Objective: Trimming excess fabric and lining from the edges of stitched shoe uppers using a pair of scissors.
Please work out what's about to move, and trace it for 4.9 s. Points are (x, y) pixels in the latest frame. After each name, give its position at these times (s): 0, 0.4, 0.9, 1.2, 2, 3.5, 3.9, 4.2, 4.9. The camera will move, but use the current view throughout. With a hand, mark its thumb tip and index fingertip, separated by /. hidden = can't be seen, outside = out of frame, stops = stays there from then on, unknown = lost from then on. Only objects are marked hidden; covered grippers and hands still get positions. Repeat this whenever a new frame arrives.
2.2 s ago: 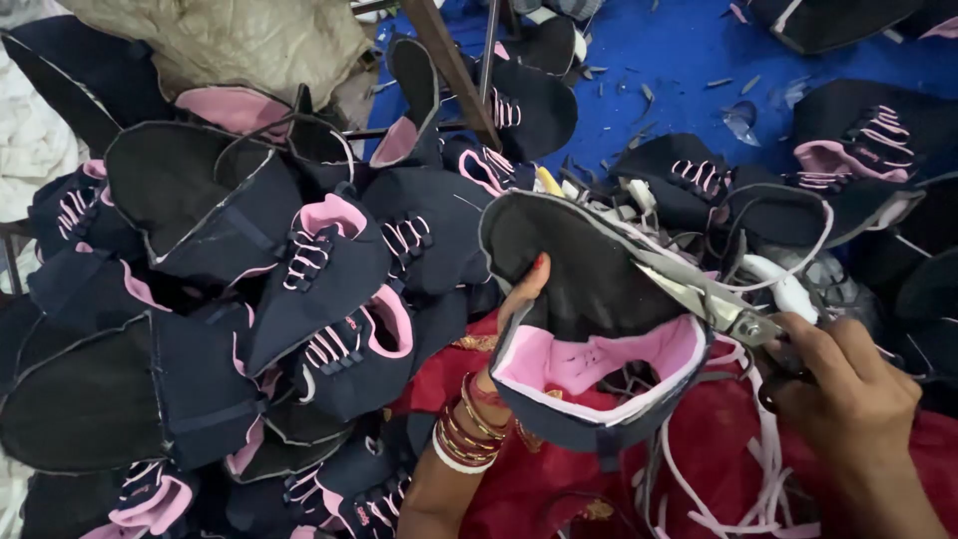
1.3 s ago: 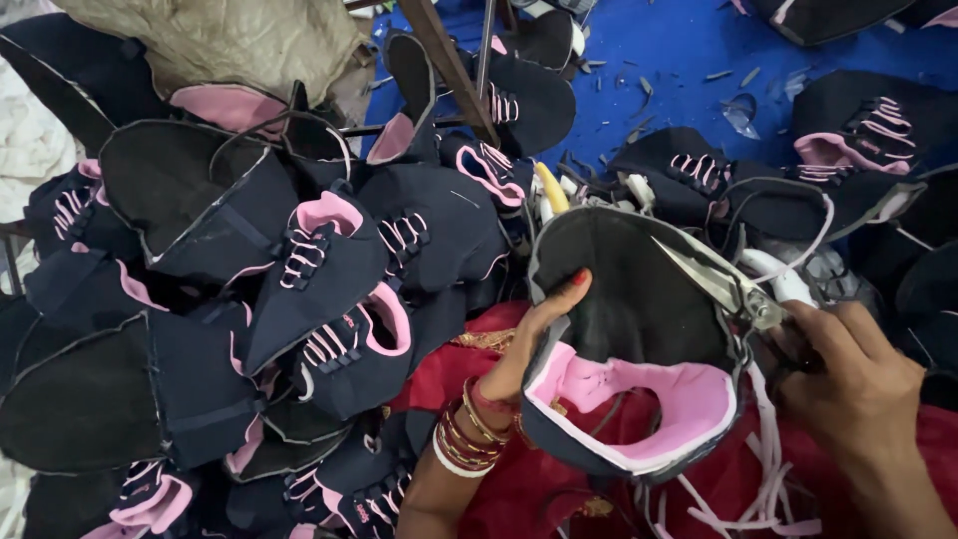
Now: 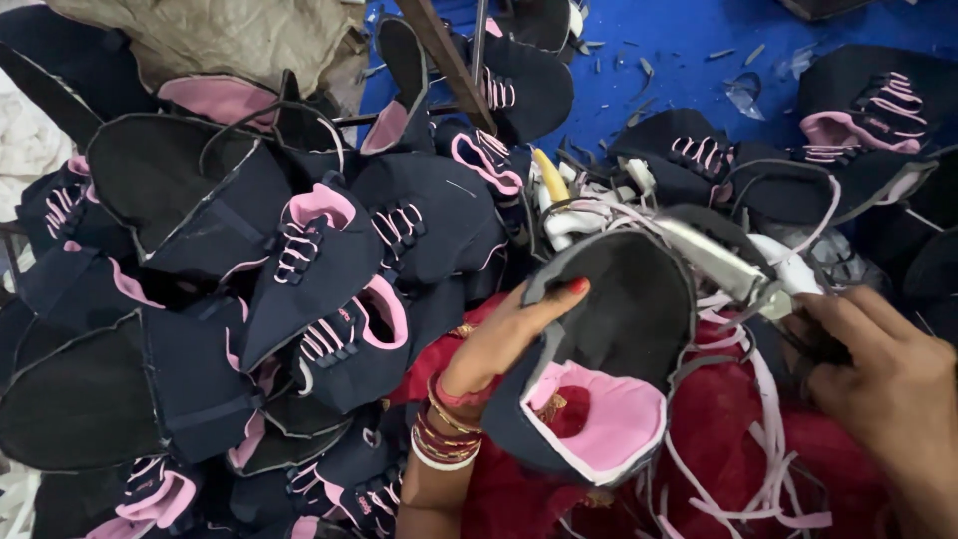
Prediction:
metal scissors: (760, 292) (703, 328) (712, 321) (748, 251) (754, 295) (744, 317) (730, 316) (731, 319) (741, 315)
navy shoe upper with pink lining: (599, 356) (567, 312) (580, 315) (644, 380) (566, 288) (533, 313) (543, 321) (535, 322) (538, 314)
left hand: (575, 291)/(583, 273) (516, 293)/(533, 258) (535, 294)/(550, 256) (632, 331)/(654, 303) (510, 263)/(520, 239) (490, 292)/(496, 265) (507, 305)/(518, 276) (498, 311)/(511, 279) (504, 315)/(523, 281)
right hand: (791, 340)/(803, 303) (707, 374)/(722, 325) (715, 355)/(732, 324) (737, 298)/(759, 272) (741, 340)/(803, 290) (791, 341)/(806, 313) (777, 338)/(789, 311) (784, 346)/(779, 351) (807, 358)/(795, 300)

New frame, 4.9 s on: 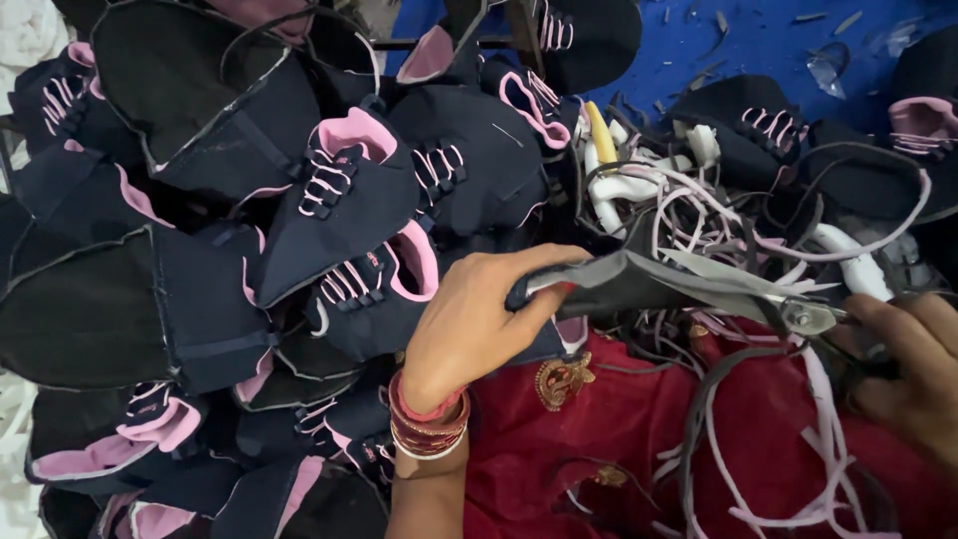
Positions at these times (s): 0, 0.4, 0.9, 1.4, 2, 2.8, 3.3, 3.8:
metal scissors: (789, 313) (774, 323) (767, 336) (764, 335) (748, 345) (819, 324) (784, 276) (758, 261)
navy shoe upper with pink lining: (599, 292) (601, 292) (611, 296) (607, 301) (601, 305) (633, 309) (600, 265) hidden
left hand: (560, 289)/(585, 254) (563, 300)/(592, 262) (563, 306)/(604, 273) (560, 321)/(603, 290) (569, 326)/(610, 298) (593, 310)/(625, 280) (539, 184)/(548, 187) unknown
right hand: (854, 366)/(856, 305) (843, 383)/(848, 316) (840, 379)/(832, 327) (827, 375)/(819, 331) (824, 392)/(806, 356) (769, 348)/(785, 335) (751, 327)/(759, 293) (733, 321)/(744, 288)

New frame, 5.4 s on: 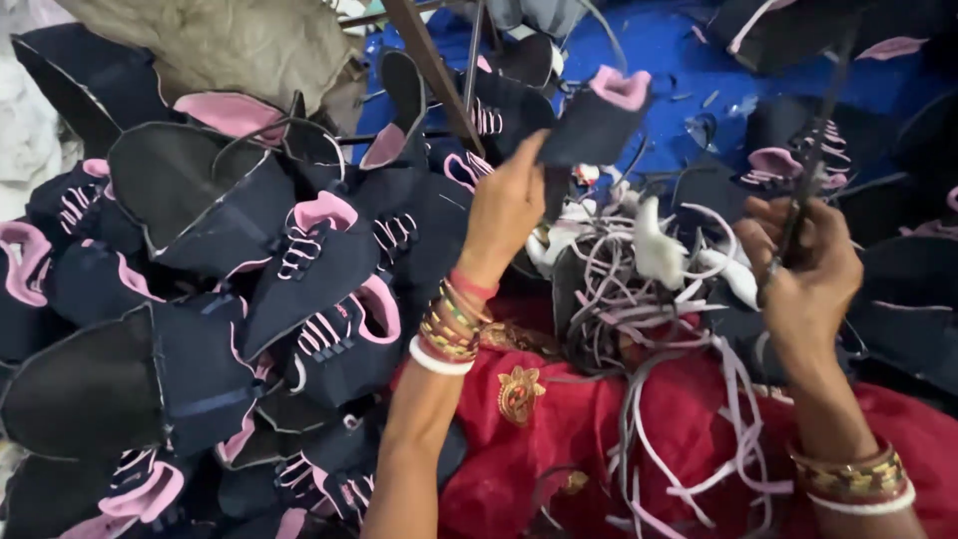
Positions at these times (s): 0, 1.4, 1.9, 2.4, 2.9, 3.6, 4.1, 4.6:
metal scissors: (805, 180) hidden hidden hidden (906, 203) (867, 181) (629, 387) (634, 288)
navy shoe upper with pink lining: hidden outside outside (693, 67) (732, 174) (649, 252) (545, 289) (571, 392)
navy shoe upper with pink lining: hidden outside outside (839, 66) (655, 337) outside stops
navy shoe upper with pink lining: hidden outside outside (845, 21) (774, 110) stops
left hand: (540, 175)/(542, 149) (778, 24)/outside (797, 2)/outside (750, 100)/(775, 65) (685, 258)/(707, 174) (526, 210)/(578, 197) (522, 244)/(521, 219) (524, 290)/(526, 258)

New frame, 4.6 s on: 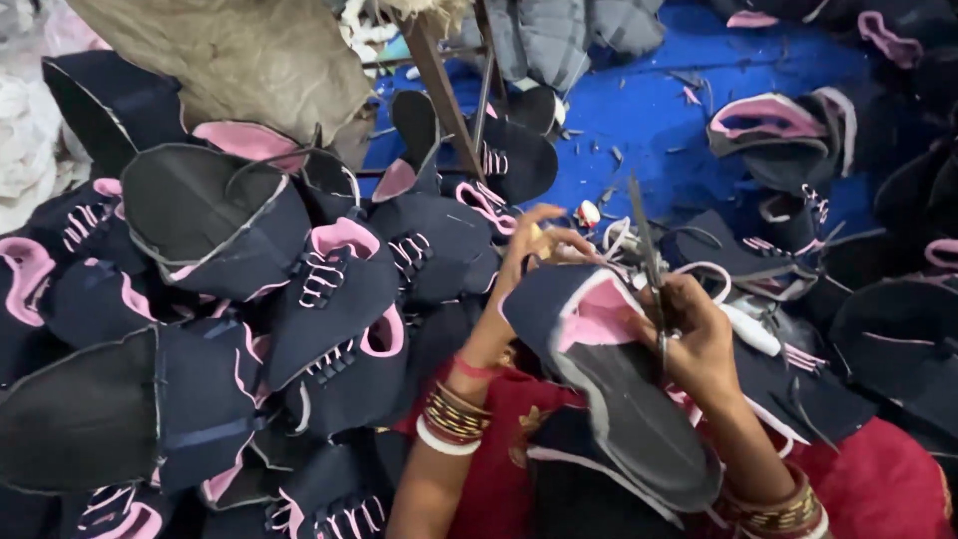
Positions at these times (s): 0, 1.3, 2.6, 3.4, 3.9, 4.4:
metal scissors: (653, 284) (633, 332) (635, 329) (598, 337) (611, 345) (628, 326)
navy shoe upper with pink lining: (606, 374) (545, 372) (570, 384) (518, 369) (517, 353) (556, 360)
left hand: (564, 273)/(566, 244) (526, 283)/(523, 253) (493, 282)/(527, 278) (493, 280)/(529, 264) (502, 283)/(533, 259) (540, 276)/(557, 258)
right hand: (626, 327)/(646, 295) (650, 356)/(659, 333) (649, 366)/(663, 326) (594, 371)/(622, 345) (628, 373)/(630, 345) (624, 356)/(650, 327)

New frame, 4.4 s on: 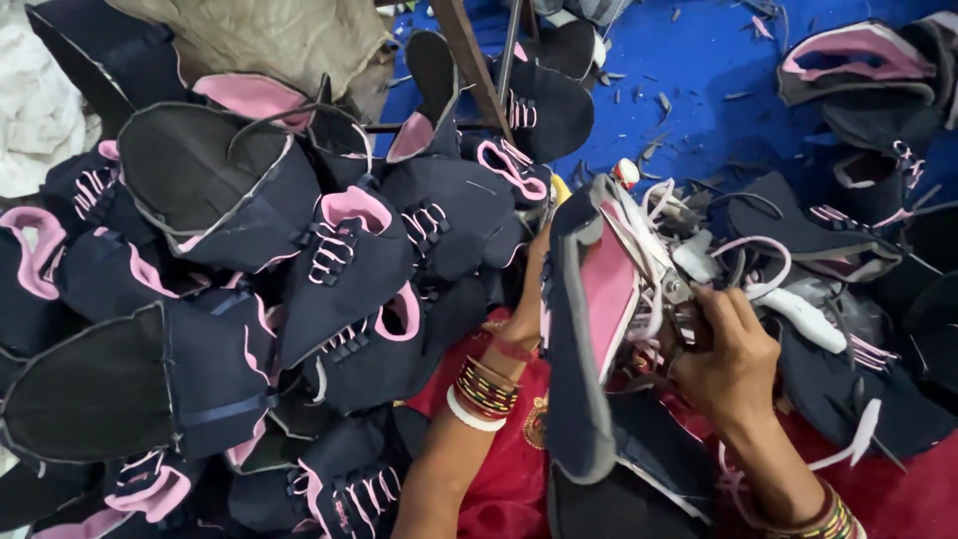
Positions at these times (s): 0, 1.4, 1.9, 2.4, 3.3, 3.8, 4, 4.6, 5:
metal scissors: (671, 287) (665, 295) (667, 296) (691, 302) (703, 297) (730, 296) (745, 296) (717, 320) (723, 323)
navy shoe upper with pink lining: (587, 322) (513, 275) (516, 185) (526, 209) (702, 215) (719, 226) (659, 254) (570, 287) (592, 304)
left hand: (572, 229)/(593, 209) (550, 279)/(576, 266) (533, 256)/(547, 271) (562, 251)/(583, 265) (605, 417)/(621, 218) (666, 309)/(643, 215) (577, 263)/(593, 242) (501, 238)/(529, 229) (525, 253)/(554, 251)
right hand: (664, 321)/(696, 290) (677, 337)/(694, 310) (660, 339)/(677, 319) (677, 334)/(712, 304) (701, 336)/(716, 316) (715, 340)/(726, 316) (735, 343)/(748, 312) (742, 354)/(761, 322) (746, 348)/(767, 319)

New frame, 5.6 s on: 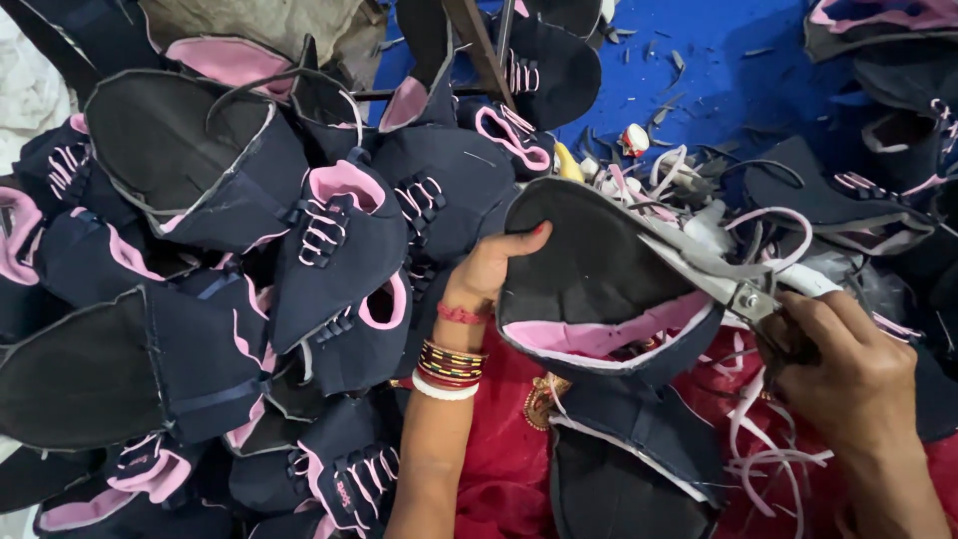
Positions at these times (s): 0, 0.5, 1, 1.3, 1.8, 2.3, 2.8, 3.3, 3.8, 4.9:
metal scissors: (741, 296) (737, 299) (736, 300) (732, 307) (725, 317) (769, 325) (751, 335) (764, 338) (800, 271) outside
navy shoe upper with pink lining: (602, 281) (611, 306) (595, 319) (586, 344) (575, 360) (589, 360) (593, 371) (593, 383) (630, 375) hidden
left hand: (539, 227)/(571, 228) (559, 243)/(584, 247) (567, 266)/(589, 251) (577, 285)/(592, 277) (584, 302)/(587, 299) (557, 328)/(601, 305) (581, 320)/(599, 311) (588, 339)/(609, 325) (607, 285)/(634, 291) (730, 194)/(764, 166)
right hand: (782, 324)/(792, 304) (778, 345)/(778, 300) (799, 359)/(783, 306) (802, 360)/(781, 305) (793, 368)/(776, 318) (828, 382)/(811, 329) (812, 376)/(801, 330) (843, 392)/(814, 333) (755, 338)/(772, 306) (882, 283)/(900, 277)

